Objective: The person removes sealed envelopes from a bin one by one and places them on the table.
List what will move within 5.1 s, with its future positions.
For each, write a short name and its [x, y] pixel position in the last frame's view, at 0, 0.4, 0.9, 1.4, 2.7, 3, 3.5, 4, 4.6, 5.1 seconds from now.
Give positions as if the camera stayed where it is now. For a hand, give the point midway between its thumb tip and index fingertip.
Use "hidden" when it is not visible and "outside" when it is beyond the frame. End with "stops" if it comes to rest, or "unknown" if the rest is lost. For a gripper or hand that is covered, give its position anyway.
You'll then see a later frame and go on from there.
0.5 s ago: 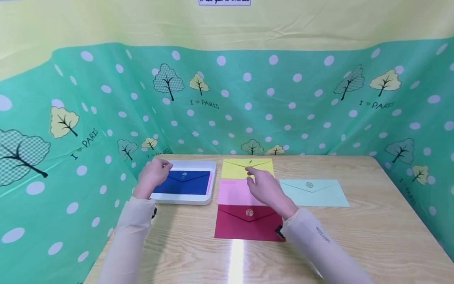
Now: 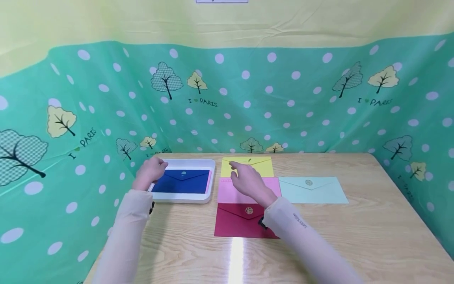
left hand: [161, 163] [160, 167] [160, 169] [159, 172] [158, 176] [159, 176] [158, 176] [158, 176] [159, 179] [161, 176]
right hand: [228, 168] [214, 171] [200, 175] [199, 181] [199, 182] [202, 175] [197, 179] [197, 182] [198, 184] [202, 184]

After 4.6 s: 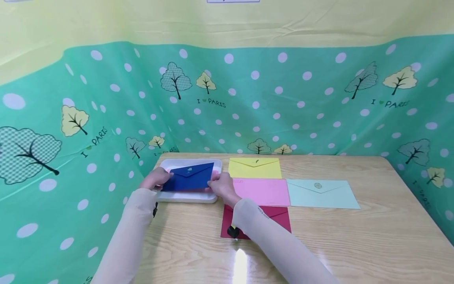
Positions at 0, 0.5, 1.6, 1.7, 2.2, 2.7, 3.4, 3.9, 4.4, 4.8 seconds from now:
dark blue envelope: [189, 177] [191, 179] [198, 177] [200, 177] [209, 177] [218, 177] [229, 178] [236, 181] [243, 182] [245, 185]
left hand: [166, 178] [169, 175] [173, 175] [174, 174] [183, 178] [208, 196] [214, 201] stops
right hand: [205, 184] [209, 184] [219, 182] [221, 183] [230, 184] [239, 186] [252, 187] [261, 190] [269, 193] [273, 196]

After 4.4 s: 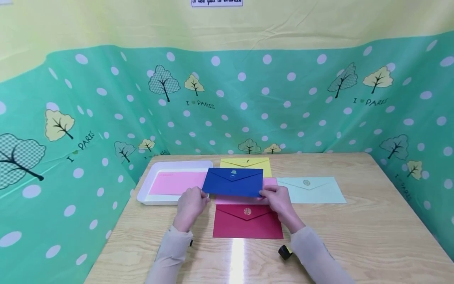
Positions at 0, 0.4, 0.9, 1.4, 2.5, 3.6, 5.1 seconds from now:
dark blue envelope: [233, 182] [236, 185] [241, 186] [244, 189] [250, 202] [264, 210] [288, 216]
right hand: [259, 191] [263, 194] [269, 197] [273, 199] [281, 211] [297, 220] [325, 226]

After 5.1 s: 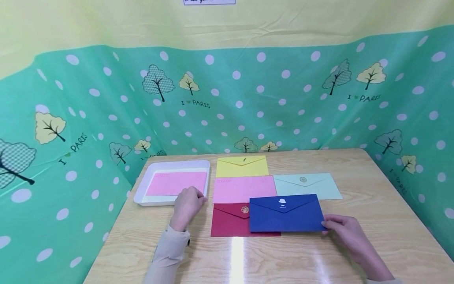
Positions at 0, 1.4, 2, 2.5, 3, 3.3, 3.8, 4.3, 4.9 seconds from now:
dark blue envelope: [286, 213] [310, 216] [316, 216] stops
right hand: [322, 222] [349, 223] [358, 225] [360, 227] [359, 226] [359, 227] [357, 228] [359, 229] [360, 227]

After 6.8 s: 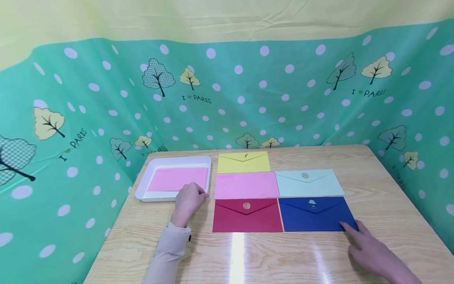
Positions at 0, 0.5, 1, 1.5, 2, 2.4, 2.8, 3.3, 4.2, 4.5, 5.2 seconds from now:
left hand: [204, 198] [204, 198] [204, 198] [206, 198] [202, 192] [197, 189] [191, 184] [183, 184] [185, 187] [186, 187] [170, 174]
right hand: [345, 237] [344, 237] [344, 229] [337, 224] [323, 217] [315, 211] [304, 201] [289, 189] [259, 189] [254, 188] [234, 178]

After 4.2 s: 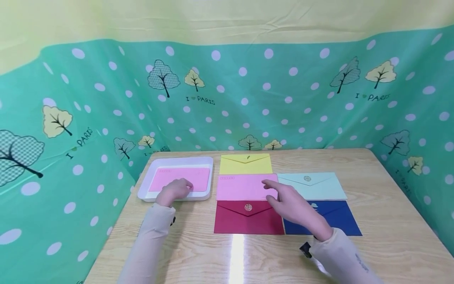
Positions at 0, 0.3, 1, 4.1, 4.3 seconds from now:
left hand: [188, 188] [188, 187] [173, 174] [155, 180] [154, 181]
right hand: [261, 191] [256, 190] [236, 180] [197, 178] [196, 178]

